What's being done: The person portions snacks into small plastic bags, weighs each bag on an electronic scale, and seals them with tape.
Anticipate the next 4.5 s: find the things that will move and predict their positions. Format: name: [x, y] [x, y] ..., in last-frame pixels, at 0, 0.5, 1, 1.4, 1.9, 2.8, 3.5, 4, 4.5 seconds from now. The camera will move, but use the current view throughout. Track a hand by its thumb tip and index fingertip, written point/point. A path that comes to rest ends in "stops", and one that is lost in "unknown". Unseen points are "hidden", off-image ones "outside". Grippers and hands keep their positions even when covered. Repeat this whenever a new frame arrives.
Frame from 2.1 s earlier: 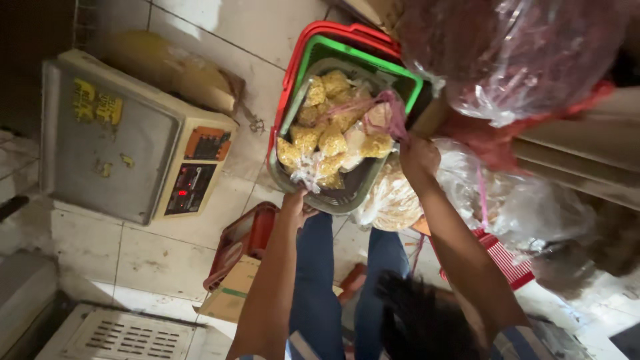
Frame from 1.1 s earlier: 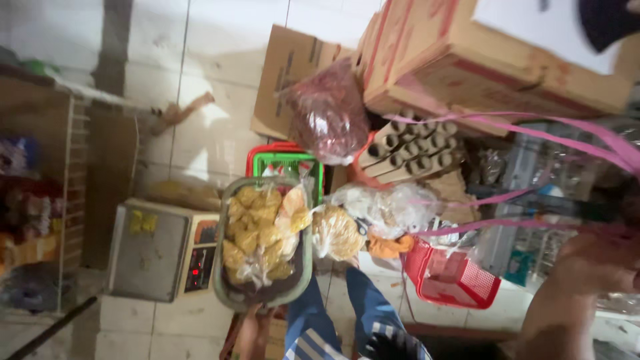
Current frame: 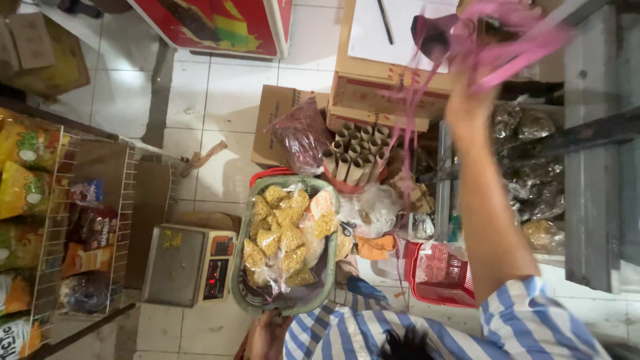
gray-green basket of small snack bags: [287, 245] [265, 259] [278, 234] [299, 203] [299, 197] [305, 195] [309, 212] [268, 236] [268, 209]
pink plastic string: [480, 50] [432, 111] [430, 134] [408, 148] [407, 148] [406, 144] [397, 146] [397, 146] [400, 133]
left hand: [271, 307]/[272, 293] [258, 321]/[259, 306] [267, 297]/[267, 279] [282, 263]/[280, 249] [282, 254]/[285, 245] [282, 255]/[287, 250] [280, 275]/[284, 272] [246, 287]/[253, 275] [249, 271]/[249, 254]
right hand: [467, 71]/[459, 68] [439, 143]/[442, 130] [418, 139]/[420, 136] [409, 167]/[410, 168] [392, 163]/[390, 165] [399, 150]/[406, 140] [361, 176]/[358, 168] [320, 192]/[318, 174] [391, 131]/[391, 131]

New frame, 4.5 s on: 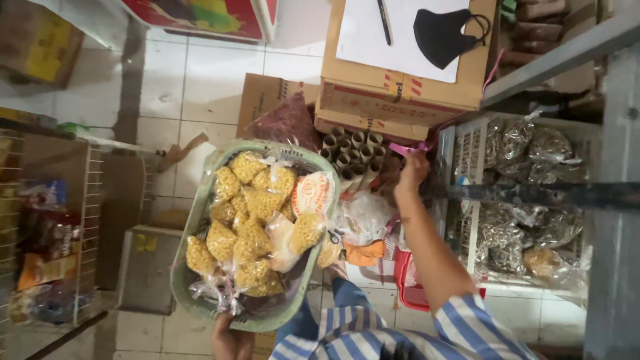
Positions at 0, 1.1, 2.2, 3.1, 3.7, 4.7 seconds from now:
gray-green basket of small snack bags: [256, 235] [209, 268] [269, 215] stops
pink plastic string: [413, 149] [418, 189] [342, 241] [228, 272] [280, 281] [289, 250]
left hand: [231, 312]/[231, 287] [201, 334]/[199, 315] [266, 251]/[271, 253] [137, 297]/[150, 294] [225, 327]/[227, 320] [179, 343]/[189, 343]
right hand: [405, 148]/[404, 146] [401, 187]/[411, 186] [312, 259]/[309, 256] [314, 293]/[315, 294] [234, 327]/[210, 304] [300, 243]/[293, 242]

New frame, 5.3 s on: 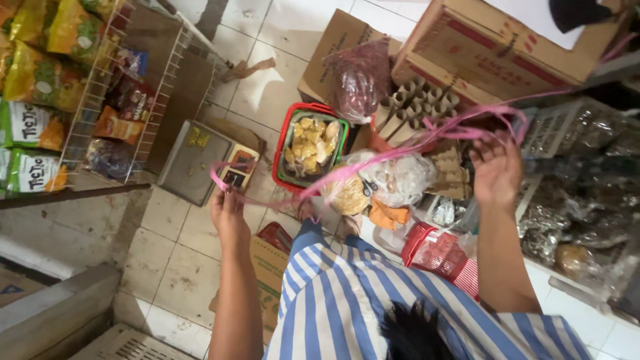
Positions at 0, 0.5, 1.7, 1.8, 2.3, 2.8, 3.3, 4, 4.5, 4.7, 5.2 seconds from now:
pink plastic string: [400, 150] [446, 58] [358, 111] [348, 122] [336, 137] [336, 132] [396, 112] stops
large clear bag of yellow snacks: [346, 192] [346, 192] [346, 192] [346, 192] [340, 185] [345, 176] [345, 176] [336, 166] [314, 188] [292, 206] [242, 206]
black-handled scissors: [367, 187] [367, 187] [367, 187] [367, 187] [364, 185] [342, 203] [336, 200] [346, 194] [320, 204] [303, 179] hidden
left hand: [229, 191]/[228, 187] [262, 140]/[258, 132] [309, 181]/[306, 181] [317, 191]/[313, 192] [320, 194]/[321, 198] [288, 155]/[290, 155] [292, 178]/[291, 179] [333, 186]/[330, 171] [311, 203]/[317, 183] [280, 215]/[284, 196] [229, 225]/[223, 207]
right hand: [509, 143]/[497, 137] [538, 134]/[540, 126] [358, 182]/[361, 178] [359, 183]/[367, 176] [363, 179]/[370, 175] [339, 189]/[345, 189] [331, 192]/[341, 188] [344, 187]/[350, 180] [315, 199]/[318, 185] [299, 184]/[295, 174] [356, 166]/[361, 140]

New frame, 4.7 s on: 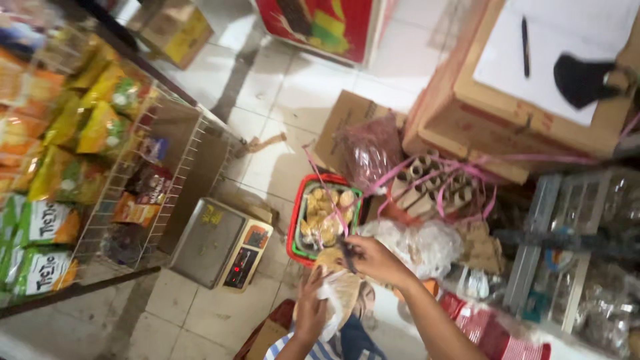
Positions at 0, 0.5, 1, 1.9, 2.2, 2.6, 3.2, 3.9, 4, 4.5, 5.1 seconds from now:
large clear bag of yellow snacks: [335, 285] [280, 288] [273, 303] [344, 293] [343, 289] [346, 300] [365, 280] [304, 299] [283, 300] [222, 254] [231, 227]
black-handled scissors: [346, 253] hidden hidden [361, 323] [380, 307] [397, 293] [421, 286] [360, 272] [352, 263] [335, 231] [247, 240]
left hand: [323, 299]/[327, 277] [267, 316]/[261, 295] [257, 334]/[252, 312] [334, 338]/[338, 319] [336, 350]/[332, 332] [323, 341]/[320, 335] [314, 301]/[320, 299] [258, 336]/[261, 333] [229, 333]/[233, 328] [160, 276]/[164, 269] [190, 246]/[201, 238]
right hand: [345, 265]/[340, 251] [428, 257]/[428, 223] [451, 271]/[458, 237] [348, 333]/[354, 312] [369, 327]/[372, 303] [386, 303]/[387, 290] [412, 300]/[414, 281] [353, 283]/[358, 269] [339, 276]/[345, 262] [330, 236]/[333, 222] [250, 253]/[250, 232]

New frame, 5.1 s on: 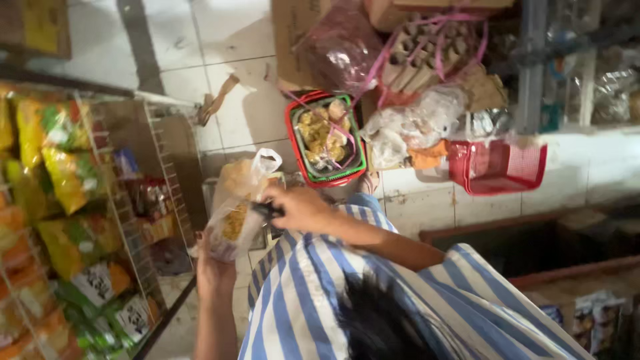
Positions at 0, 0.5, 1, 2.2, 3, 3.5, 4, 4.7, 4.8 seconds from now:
gray-green basket of small snack bags: [326, 135] [326, 135] [326, 135] [326, 135] [338, 142] [337, 142] [340, 145] [387, 163] [383, 161]
large clear bag of yellow snacks: [238, 200] [306, 175] [278, 199] [300, 234] [296, 203] [291, 198] [296, 196] [302, 185] [305, 184]
black-handled scissors: [265, 210] [297, 211] [273, 228] [306, 265] [294, 229] [289, 225] [292, 224] [297, 208] [300, 208]
left hand: [202, 236]/[210, 223] [273, 206]/[281, 206] [260, 231]/[263, 231] [290, 274]/[295, 276] [282, 236]/[280, 237] [273, 233]/[276, 232] [275, 230]/[279, 230] [284, 213]/[284, 212] [285, 214]/[287, 214]
right hand: [274, 223]/[265, 200] [310, 219]/[306, 205] [299, 159]/[300, 156] [306, 161]/[306, 161] [353, 175]/[354, 176] [348, 174]/[350, 177] [370, 186]/[368, 183] [421, 200]/[420, 196] [416, 198]/[415, 196]

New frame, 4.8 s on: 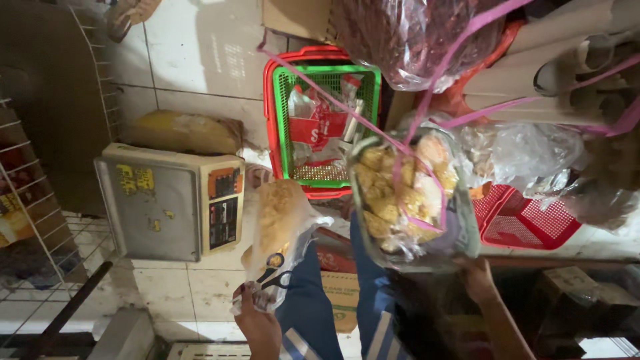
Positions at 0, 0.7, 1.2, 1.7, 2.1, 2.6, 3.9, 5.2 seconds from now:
gray-green basket of small snack bags: [413, 198] [323, 139] [319, 152] [336, 213] [308, 282] [189, 26] outside outside
pink plastic string: [428, 100] [428, 100] [428, 100] [428, 100] [428, 100] [428, 100] [371, 118] outside
large clear bag of yellow snacks: [279, 225] [262, 224] [264, 225] [243, 242] [193, 256] [211, 218] [212, 217] [308, 163]
black-handled scissors: [271, 274] [268, 277] [265, 280] [248, 296] [196, 298] [205, 275] [205, 273] [302, 201]
left hand: [246, 290]/[249, 286] [240, 295]/[244, 290] [237, 296]/[242, 292] [215, 310]/[218, 305] [150, 308]/[155, 303] [172, 281]/[175, 277] [175, 281]/[178, 275] [274, 196]/[276, 185]
right hand: [452, 255]/[450, 249] [357, 190]/[355, 190] [365, 200]/[364, 204] [391, 240]/[388, 240] [380, 254]/[378, 253] [305, 102]/[306, 102] [273, 126]/[273, 112] [455, 139]/[462, 108]

